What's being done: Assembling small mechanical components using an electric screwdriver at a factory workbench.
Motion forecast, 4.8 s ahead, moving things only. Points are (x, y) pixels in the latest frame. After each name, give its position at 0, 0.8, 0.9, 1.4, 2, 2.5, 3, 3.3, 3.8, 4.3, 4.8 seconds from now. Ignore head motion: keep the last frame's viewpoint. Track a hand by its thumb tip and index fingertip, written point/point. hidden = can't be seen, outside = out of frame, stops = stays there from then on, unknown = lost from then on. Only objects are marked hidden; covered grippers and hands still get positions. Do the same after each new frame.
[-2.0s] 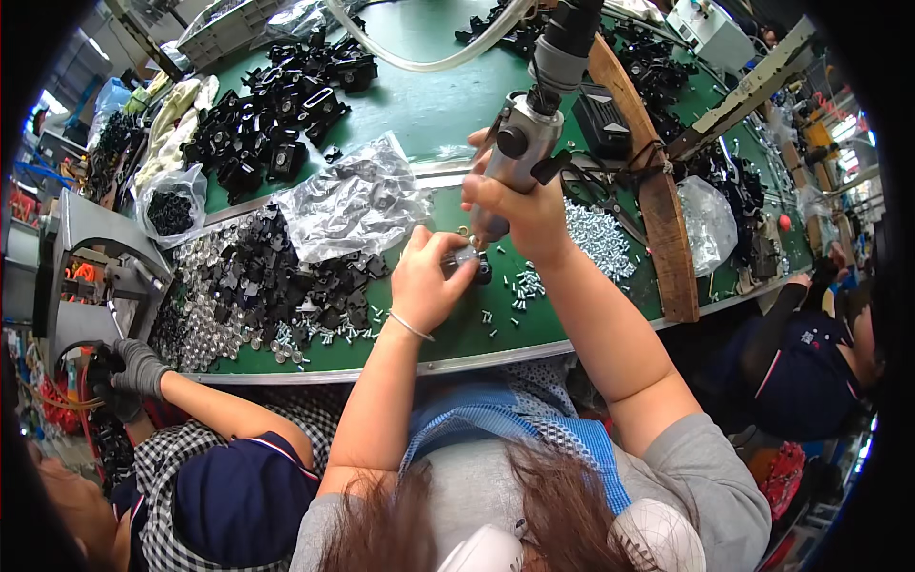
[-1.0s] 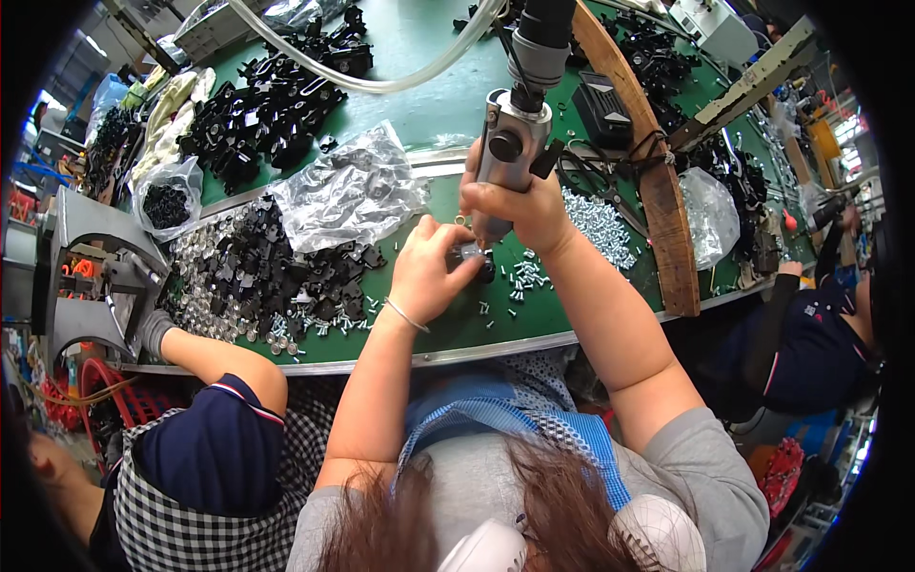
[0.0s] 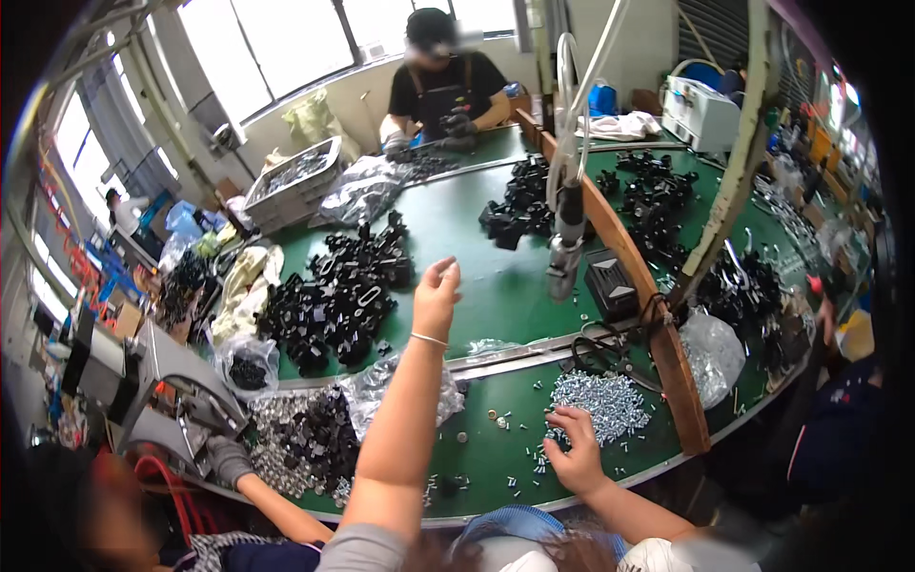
black latch assembly: (502, 229) (471, 191) stops
black latch assembly: hidden (357, 335) (372, 356) (487, 465) (464, 446) (485, 450) (483, 456) stops
left hand: (451, 265)/(451, 261) (342, 315)/(344, 315) (360, 341)/(351, 331) (475, 464)/(463, 433) (479, 465)/(478, 435) (487, 474)/(467, 431) (473, 475)/(458, 452) (467, 472)/(451, 452) (433, 448)/(421, 434) (441, 448)/(431, 434) (441, 456)/(433, 445)
right hand: (547, 442)/(551, 420) (551, 458)/(548, 452) (534, 464)/(534, 455) (487, 484)/(491, 450) (497, 380)/(503, 330) (490, 418)/(490, 373) (493, 460)/(487, 444) (513, 472)/(504, 464) (535, 472)/(534, 461) (541, 445)/(546, 439) (545, 441)/(549, 437)

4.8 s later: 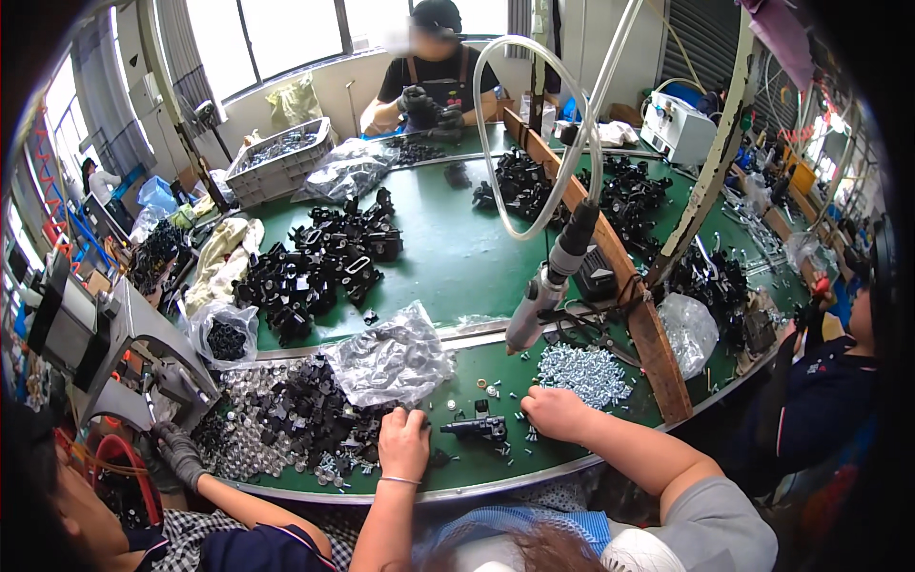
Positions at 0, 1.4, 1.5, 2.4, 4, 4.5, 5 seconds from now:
left hand: (426, 431)/(419, 420) (428, 440)/(417, 425) (425, 441)/(413, 427) (434, 424)/(419, 418) (489, 424)/(477, 407) stops
right hand: (529, 415)/(533, 411) (533, 397)/(523, 393) (536, 397)/(525, 394) (532, 399)/(524, 397) (506, 409)/(499, 406) stops

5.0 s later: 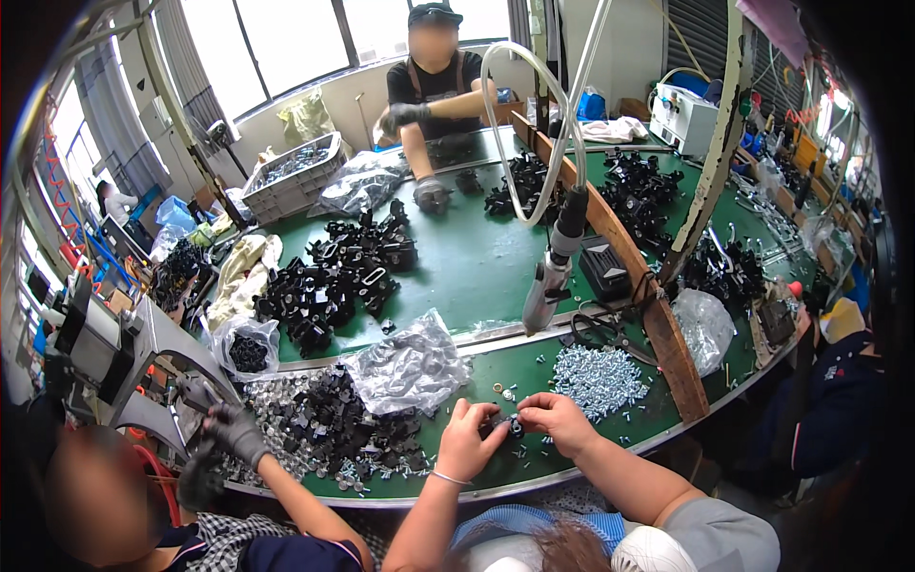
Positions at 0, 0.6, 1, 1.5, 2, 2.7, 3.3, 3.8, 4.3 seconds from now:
black latch assembly: (502, 425) (501, 425) (501, 426) (500, 423) (500, 423) (491, 405) stops
left hand: (506, 426)/(494, 411) (507, 427)/(496, 413) (506, 426)/(497, 412) (507, 426)/(498, 413) (507, 426)/(498, 412) (496, 408)/(487, 393) stops
right hand: (522, 409)/(517, 409) (521, 412)/(516, 410) (511, 421)/(505, 422) (509, 416)/(504, 417) (507, 419)/(509, 415) (496, 396)/(495, 392) stops

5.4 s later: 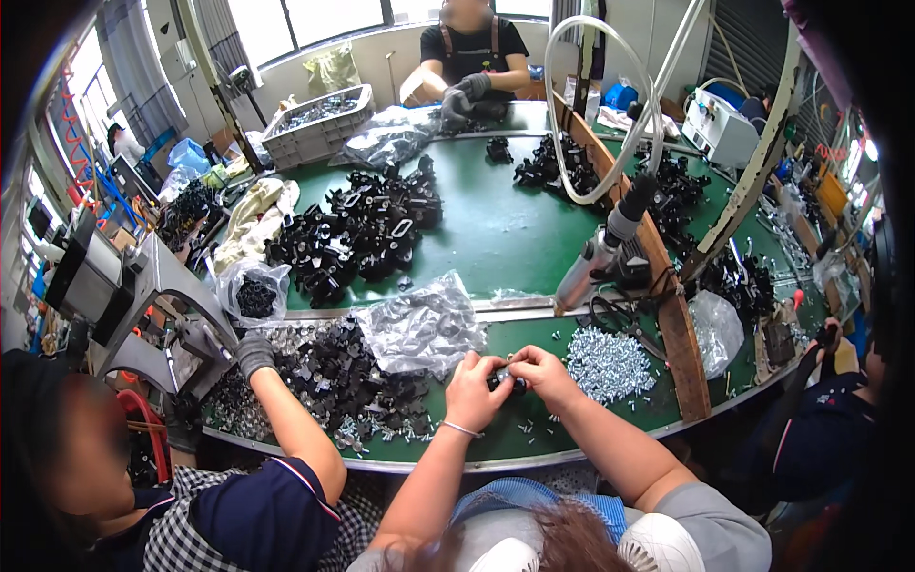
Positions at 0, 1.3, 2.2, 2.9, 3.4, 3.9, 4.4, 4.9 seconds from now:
silver electric screwdriver: (593, 262) (543, 281) (531, 294) (545, 296) (551, 291) (624, 266) (576, 248) (576, 248)
black latch assembly: (505, 380) (507, 372) (509, 378) (510, 380) (508, 377) (566, 246) hidden hidden
left hand: (511, 378)/(502, 366) (507, 372)/(498, 358) (512, 381)/(506, 365) (513, 381)/(505, 365) (509, 385)/(506, 366) (497, 287)/(490, 279) (386, 292)/(376, 286) (379, 267)/(360, 251)
right hand: (511, 367)/(509, 363) (509, 305)/(516, 273) (504, 324)/(506, 295) (511, 317)/(514, 292) (531, 329)/(504, 301) (587, 300)/(612, 271) (535, 401)/(532, 391) (554, 427)/(550, 422)

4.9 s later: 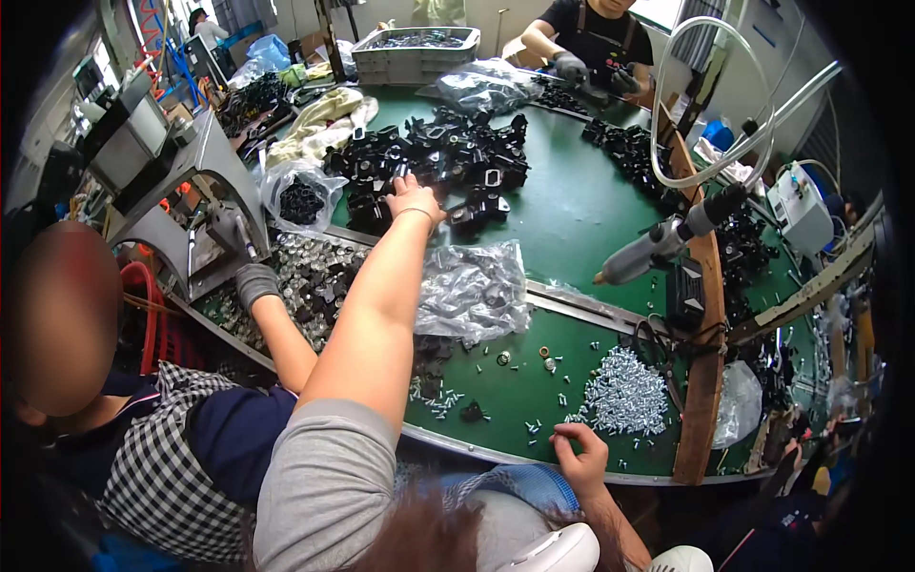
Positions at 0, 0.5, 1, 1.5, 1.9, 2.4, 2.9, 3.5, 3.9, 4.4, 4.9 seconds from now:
black latch assembly: hidden (397, 203) (528, 366) (532, 381) (531, 384) (531, 384) (531, 384) (531, 384) (531, 384) (541, 390) (544, 388)
left hand: (443, 210)/(429, 188) (412, 201)/(398, 187) (512, 369)/(519, 339) (526, 387)/(531, 352) (457, 383)/(454, 372) (445, 381)/(442, 365) (456, 373)/(455, 361) (464, 353)/(456, 340) (521, 351)/(515, 335) (536, 382)/(534, 366) (538, 382)/(536, 365)
right hand: (559, 439)/(558, 432) (540, 435)/(541, 419) (525, 379)/(523, 356) (536, 397)/(544, 367) (587, 396)/(599, 380) (606, 374)/(611, 373) (615, 380)/(611, 379) (590, 398)/(586, 394) (598, 381)/(593, 377) (584, 395)/(579, 391) (579, 389)/(573, 384)

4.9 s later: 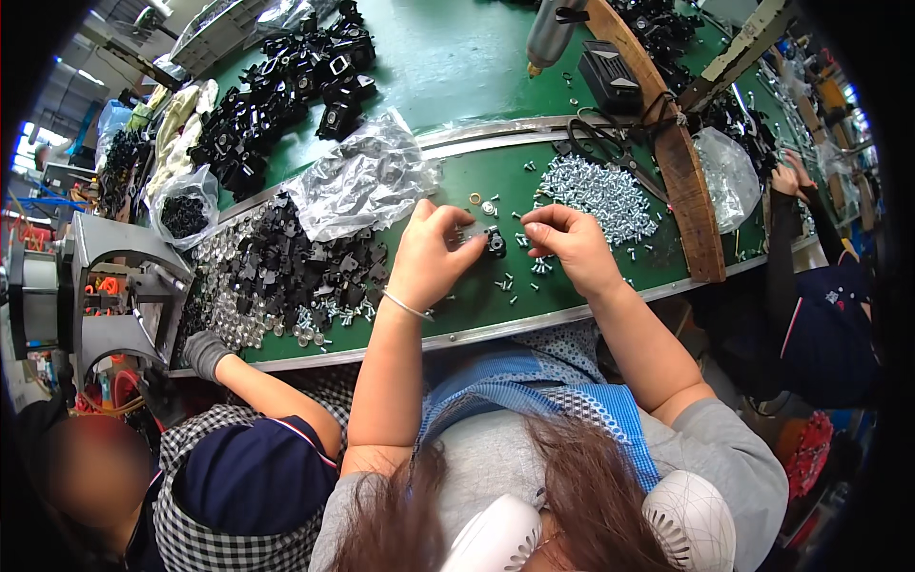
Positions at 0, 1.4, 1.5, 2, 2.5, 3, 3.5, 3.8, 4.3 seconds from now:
silver electric screwdriver: (555, 20) (555, 20) (555, 20) (555, 20) (543, 71) (490, 112) (492, 110) (495, 111) (495, 118)
black latch assembly: (483, 243) (470, 231) (472, 228) (474, 229) (475, 236) (475, 239) (476, 239) (476, 239) hidden
right hand: (530, 225)/(522, 222) (479, 217)/(476, 212) (482, 218)/(477, 212) (481, 214)/(480, 209) (511, 94)/(531, 58) (456, 146)/(465, 101) (460, 145)/(468, 103) (461, 146)/(472, 105) (461, 158)/(469, 111)

